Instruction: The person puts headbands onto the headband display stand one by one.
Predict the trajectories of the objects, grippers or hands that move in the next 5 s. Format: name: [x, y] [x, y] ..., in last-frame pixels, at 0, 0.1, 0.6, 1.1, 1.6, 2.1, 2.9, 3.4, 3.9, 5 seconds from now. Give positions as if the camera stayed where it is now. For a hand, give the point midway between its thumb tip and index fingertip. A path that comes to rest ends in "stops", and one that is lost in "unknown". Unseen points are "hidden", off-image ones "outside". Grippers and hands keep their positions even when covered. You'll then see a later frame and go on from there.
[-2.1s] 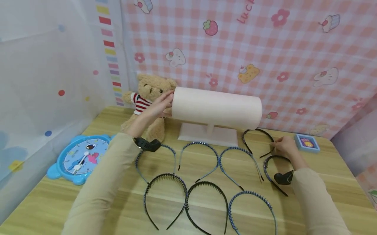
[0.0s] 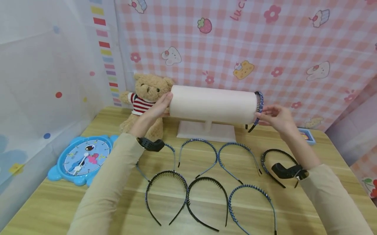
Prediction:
black headband with blue beads: [259, 110] [258, 109] [258, 109] [257, 109] [250, 108] [244, 107] [223, 106] [207, 105] [194, 103] [180, 102]
right hand: [254, 113] [252, 113] [252, 109] [252, 104] unknown

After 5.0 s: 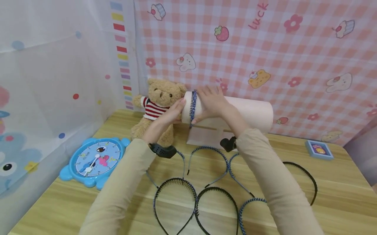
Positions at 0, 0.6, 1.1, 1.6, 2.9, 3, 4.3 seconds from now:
black headband with blue beads: [299, 180] [299, 180] [300, 182] hidden [286, 126] [285, 125] [278, 121]
right hand: [195, 104] [267, 116] [295, 167] unknown

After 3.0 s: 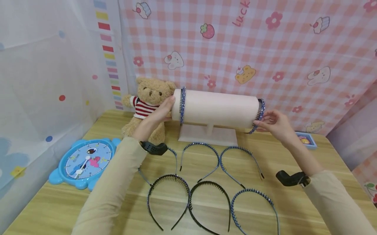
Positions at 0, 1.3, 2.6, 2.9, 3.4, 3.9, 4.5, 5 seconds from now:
black headband with blue beads: [260, 115] [256, 112] [241, 109] [231, 108] [216, 107] [214, 107] [207, 107] [197, 106]
right hand: [253, 119] [252, 107] [236, 108] [226, 107] [213, 105] [211, 104] [206, 102] [195, 103]

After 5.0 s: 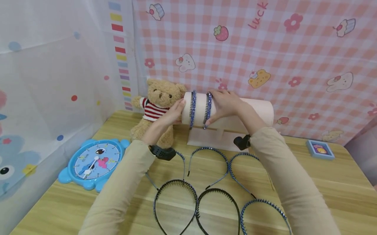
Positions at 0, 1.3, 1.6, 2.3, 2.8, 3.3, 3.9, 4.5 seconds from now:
black headband with blue beads: [208, 110] [200, 109] stops
blue toothed beaded headband: [250, 173] [250, 173] [250, 173] [250, 173] [252, 173] [258, 171] [270, 154] [276, 145]
right hand: [206, 107] [230, 102] [256, 110] [258, 151] [250, 154] [260, 155] [282, 150] [277, 140]

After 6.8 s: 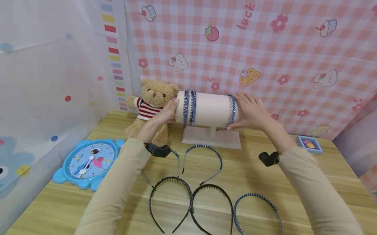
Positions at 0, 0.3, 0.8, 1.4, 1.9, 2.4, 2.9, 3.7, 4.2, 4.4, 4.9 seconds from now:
blue toothed beaded headband: [232, 111] [223, 110] [218, 110] [213, 110] [206, 109] stops
blue toothed beaded headband: [203, 163] [203, 163] [203, 163] [203, 163] [203, 163] [203, 163] [203, 163] [203, 163] [213, 161] [223, 159] [256, 153]
right hand: [228, 112] [220, 109] [216, 108] [211, 106] [201, 107] [205, 108] [218, 117] [214, 152] [225, 152] [235, 150] [264, 143]

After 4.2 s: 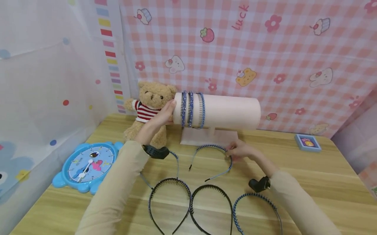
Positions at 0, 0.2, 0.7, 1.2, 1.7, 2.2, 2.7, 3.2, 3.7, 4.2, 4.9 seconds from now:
blue toothed beaded headband: [211, 161] [221, 159] [254, 153] [270, 135] [259, 121] [250, 113] [248, 113] [249, 113] [244, 113] [236, 113] [219, 112]
right hand: [223, 152] [234, 150] [262, 142] [267, 129] [255, 123] [248, 119] [248, 109] [242, 112] [238, 113] [230, 109] [214, 107]

